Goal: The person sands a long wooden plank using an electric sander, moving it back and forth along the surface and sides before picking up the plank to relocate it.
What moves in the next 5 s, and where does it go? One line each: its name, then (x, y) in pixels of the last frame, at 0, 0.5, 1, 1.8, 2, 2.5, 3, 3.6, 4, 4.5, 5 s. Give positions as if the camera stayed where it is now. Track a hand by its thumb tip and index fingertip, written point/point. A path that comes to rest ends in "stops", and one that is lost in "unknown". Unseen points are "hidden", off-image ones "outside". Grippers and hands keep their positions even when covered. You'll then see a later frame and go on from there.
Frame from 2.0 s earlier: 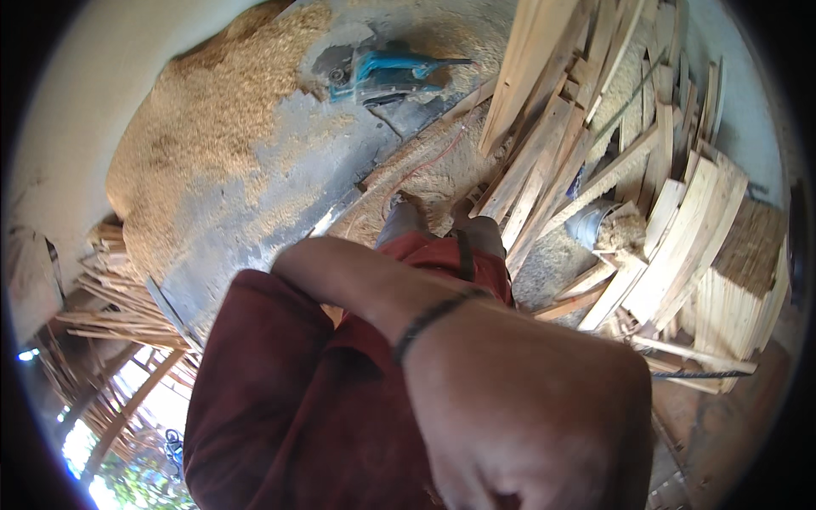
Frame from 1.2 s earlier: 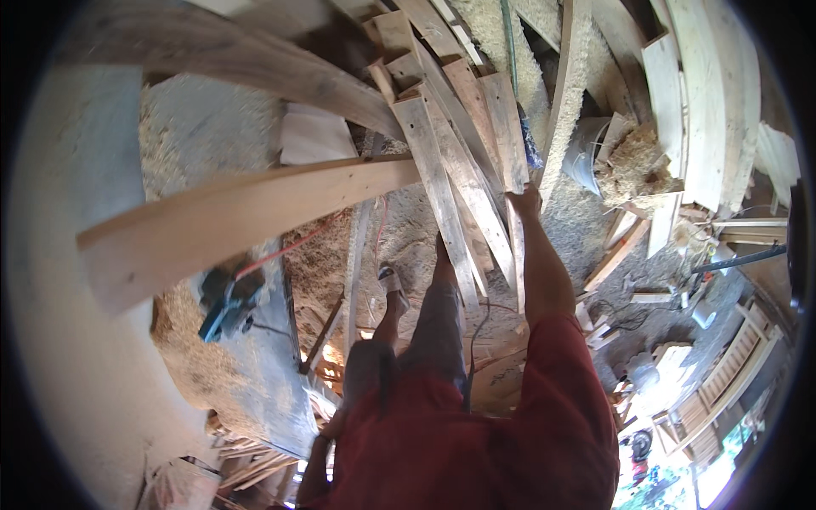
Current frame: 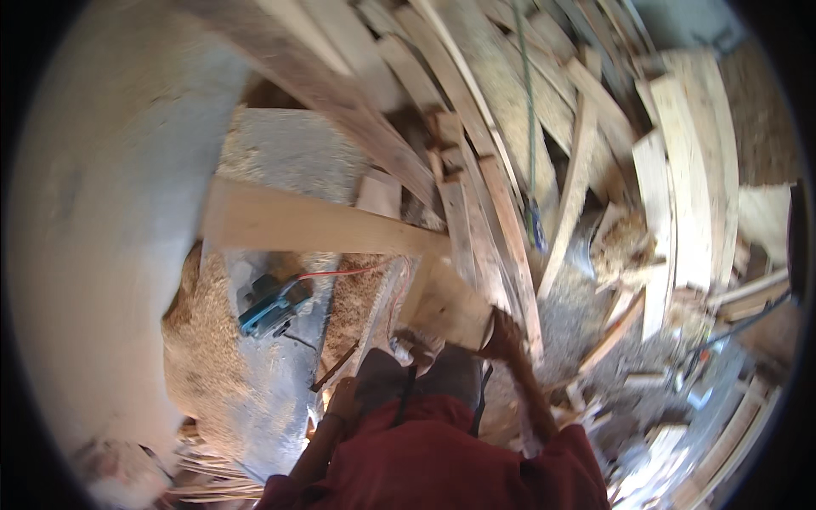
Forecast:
long wooden plank: (449, 306) (240, 233) (261, 358) (300, 364) (315, 375) stops
teal electric planer (sander): (273, 306) (273, 306) (273, 306) (273, 306) (273, 306) (279, 298) (278, 309) (310, 317) (311, 317) (302, 336) (292, 356)
left hand: (361, 399)/(362, 378) (344, 393)/(338, 373) (242, 455)/(242, 443) (352, 431)/(352, 424) (406, 419)/(409, 413) (473, 364)/(479, 362) (423, 371)/(429, 365) (441, 362)/(446, 357) (442, 360)/(448, 354) (434, 364)/(440, 358) (419, 377)/(424, 372)
right hand: (468, 349)/(493, 306) (241, 448)/(194, 390) (339, 387)/(335, 360) (288, 373)/(291, 349) (277, 374)/(267, 359) (276, 299)/(277, 279) (258, 312)/(274, 302) (303, 315)/(314, 300) (306, 316)/(319, 302) (296, 339)/(308, 325) (286, 363)/(298, 350)

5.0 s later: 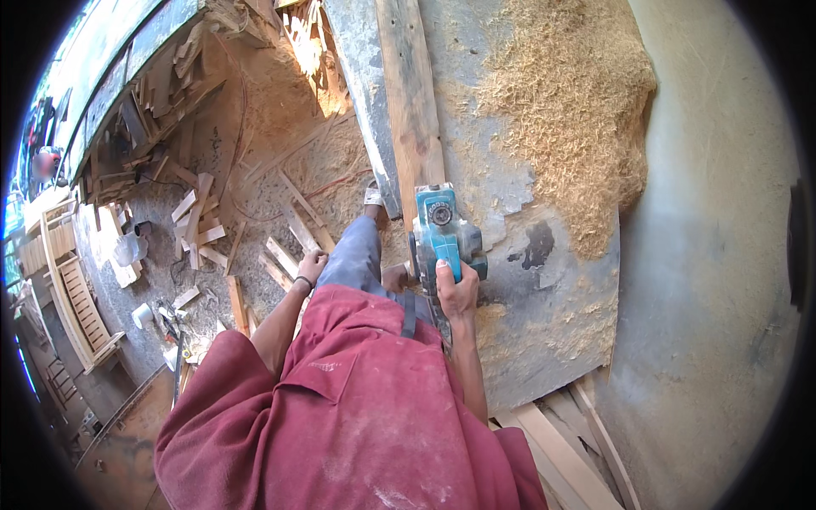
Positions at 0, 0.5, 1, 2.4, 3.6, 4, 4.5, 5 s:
teal electric planer (sander): (444, 238) (438, 186) (429, 126) outside outside outside (423, 14) (462, 256)
orange power cord: hidden hidden (426, 275) (379, 87) (388, 36) (393, 25) (373, 81) (365, 289)
left hand: (325, 255)/(326, 254) (428, 326)/(442, 294) (406, 308)/(410, 300) (328, 10)/(330, 25) (330, 19)/(329, 30) (345, 19)/(336, 28) (339, 13)/(339, 18) (311, 272)/(308, 270)
right hand: (440, 262)/(439, 269) (433, 196)/(431, 218) (424, 125)/(424, 148) outside outside outside outside/(446, 8) (489, 257)/(475, 265)

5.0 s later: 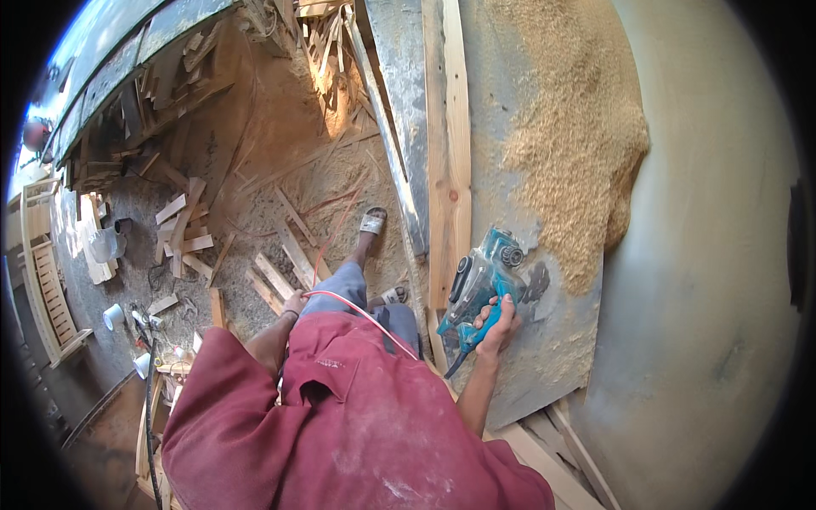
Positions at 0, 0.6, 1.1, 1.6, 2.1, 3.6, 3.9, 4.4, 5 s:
teal electric planer (sander): (483, 291) (446, 328) (447, 317) (447, 297) (451, 260) (441, 36) (438, 4) outside outside
orange power cord: (363, 314) (360, 328) (370, 336) (373, 336) (377, 337) (397, 192) (405, 143) (417, 112) (425, 86)
left hand: (311, 295)/(307, 292) (313, 295)/(315, 291) (316, 302)/(317, 298) (314, 295)/(317, 293) (314, 287)/(314, 288) (333, 96)/(337, 103) (359, 32)/(361, 48) (362, 39)/(366, 51) (363, 42)/(368, 55)
right hand: (509, 293)/(494, 299) (445, 349)/(441, 353) (445, 339)/(444, 346) (444, 321)/(442, 324) (448, 277)/(446, 288) (442, 8)/(443, 26) unknown

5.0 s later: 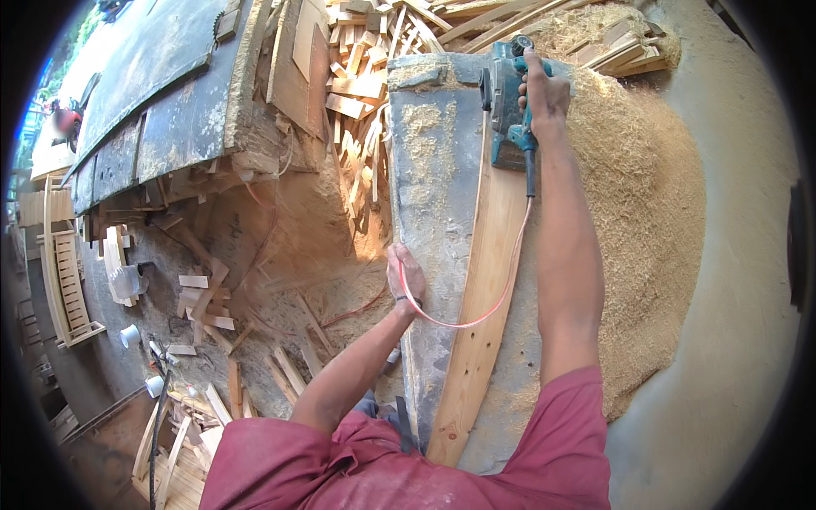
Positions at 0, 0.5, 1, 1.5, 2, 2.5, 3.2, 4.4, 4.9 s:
teal electric planer (sander): (518, 99) (517, 102) (509, 422) (451, 497) (424, 495) (428, 479) (443, 444) (475, 310) (491, 221)
orange power cord: (459, 325) (470, 322) (442, 369) (369, 442) (362, 455) (369, 450) (382, 431) (393, 398) (423, 368)
left hand: (399, 244)/(403, 251) (400, 238)/(406, 248) (398, 259)/(398, 249) (325, 429)/(324, 426) (326, 430)/(326, 427) (324, 427)/(326, 425) (324, 419)/(329, 418) (342, 312)/(347, 310) (396, 239)/(401, 242)
right hand: (527, 53)/(522, 83) (532, 64)/(529, 91) (551, 436)/(533, 424) (462, 502)/(452, 501) (416, 506)/(418, 502) (422, 492)/(424, 487) (440, 451)/(443, 441) (485, 285)/(480, 303) (497, 189)/(492, 210)

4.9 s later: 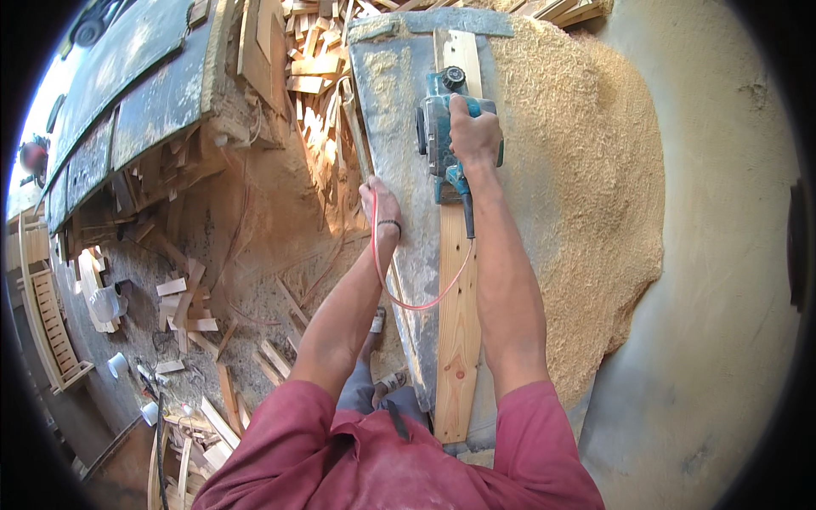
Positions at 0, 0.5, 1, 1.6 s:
teal electric planer (sander): (455, 131) (453, 64) (450, 35) (472, 141)
orange power cord: (414, 307) (424, 285) (426, 266) (428, 330)
right hand: (455, 99)/(455, 125) (451, 31)/(453, 56) outside/(447, 22) (493, 121)/(488, 139)

